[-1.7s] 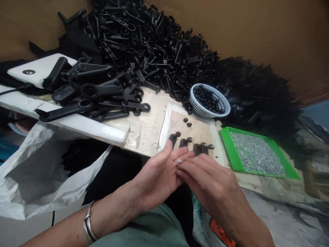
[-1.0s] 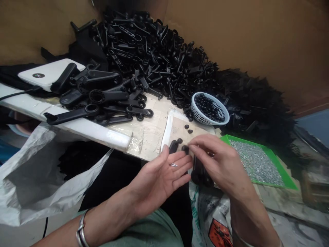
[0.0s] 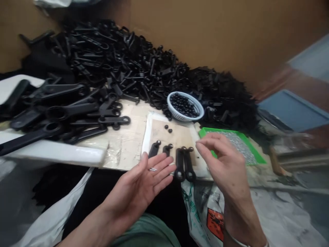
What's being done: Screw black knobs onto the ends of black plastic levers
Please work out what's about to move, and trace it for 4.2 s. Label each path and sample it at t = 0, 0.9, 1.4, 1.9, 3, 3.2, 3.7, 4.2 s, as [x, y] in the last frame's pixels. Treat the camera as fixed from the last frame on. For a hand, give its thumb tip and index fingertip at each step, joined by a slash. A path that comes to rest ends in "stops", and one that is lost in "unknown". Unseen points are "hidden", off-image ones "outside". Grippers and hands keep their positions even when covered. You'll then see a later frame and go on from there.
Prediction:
gray electric screwdriver: hidden hidden hidden [311, 165] [271, 129] [271, 128] [260, 124] [266, 122]
black lever with knob: [179, 163] [182, 158] [183, 155] stops
black lever with knob: [188, 164] [192, 158] [194, 155] [193, 155] [190, 154] stops
left hand: [150, 152]/[166, 156] [260, 169]/[248, 150] [187, 184]/[203, 171] [188, 183]/[204, 171] [188, 190]/[199, 173] [187, 188]/[200, 171] [188, 189]/[199, 171] [189, 194]/[200, 173]

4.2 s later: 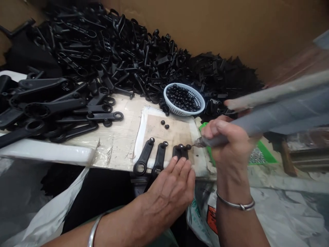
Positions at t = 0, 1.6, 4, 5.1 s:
gray electric screwdriver: [278, 117] [261, 120] hidden [241, 119]
right hand: [221, 121]/[235, 110] [213, 126]/[225, 116] unknown

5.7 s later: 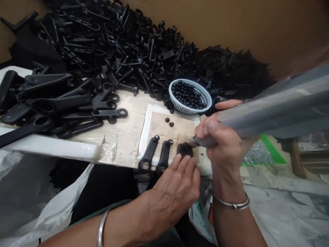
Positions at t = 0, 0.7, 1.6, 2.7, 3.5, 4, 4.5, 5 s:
gray electric screwdriver: [270, 115] outside [307, 152] [256, 130] [245, 126] [247, 121] [247, 124] [236, 122]
black lever with knob: [181, 150] [179, 164] stops
black lever with knob: [189, 150] [191, 164] stops
left hand: [191, 195]/[201, 172] [158, 177]/[170, 159] [156, 177]/[172, 168] [158, 180]/[172, 168] stops
right hand: [210, 121]/[224, 106] [282, 149]/[307, 149] [232, 140]/[253, 126] [206, 126]/[225, 112] [197, 125]/[214, 112] [195, 123]/[206, 121] [201, 125]/[221, 106] [188, 123]/[200, 137]

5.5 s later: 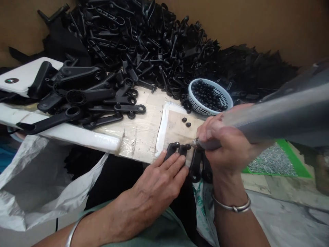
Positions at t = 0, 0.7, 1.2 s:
gray electric screwdriver: [302, 130] [319, 134] [271, 122]
left hand: [174, 181]/[187, 168] [178, 176]/[189, 166] [179, 175]/[190, 166]

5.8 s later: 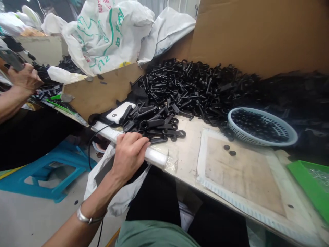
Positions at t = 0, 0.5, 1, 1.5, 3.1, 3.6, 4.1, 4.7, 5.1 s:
black plastic lever: [174, 133] [173, 133] [260, 176] [298, 224] hidden [282, 203] stops
black plastic lever: hidden hidden hidden [250, 186] [249, 208] [249, 208] [247, 204] [245, 200] [245, 196]
black plastic lever: hidden hidden hidden [182, 151] [226, 180] [223, 188] [223, 188] [223, 188] [228, 186]
black plastic lever: hidden hidden hidden hidden [179, 136] [165, 134] [204, 181] [214, 195] [214, 185]
left hand: [147, 142]/[148, 144] [156, 139]/[154, 145] unknown

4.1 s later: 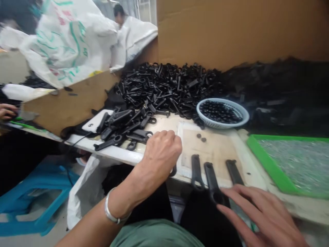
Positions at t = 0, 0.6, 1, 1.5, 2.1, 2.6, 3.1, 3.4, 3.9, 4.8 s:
black plastic lever: [214, 182] [213, 180] [213, 176] [212, 176] [212, 176] [212, 176] [212, 176] [212, 176] [212, 176] [214, 173]
black plastic lever: [196, 173] [196, 173] [199, 171] [198, 172] [199, 167] [199, 168] [198, 170] [198, 170] [199, 162] [200, 166]
black plastic lever: [173, 170] [186, 182] [184, 172] [183, 161] [181, 149] [179, 150] [180, 149] [181, 149] [182, 155] [181, 159]
handful of black knobs: hidden hidden hidden hidden hidden hidden [213, 115] [220, 105] [200, 135] [208, 142]
left hand: [169, 147]/[173, 150] [182, 156]/[185, 159] [199, 175]/[198, 167] [195, 161]/[193, 157] [200, 171]/[201, 164] [201, 176]/[197, 168] [191, 173]/[196, 166] [188, 172]/[194, 165] [217, 199]/[213, 183] [216, 194]/[219, 190]

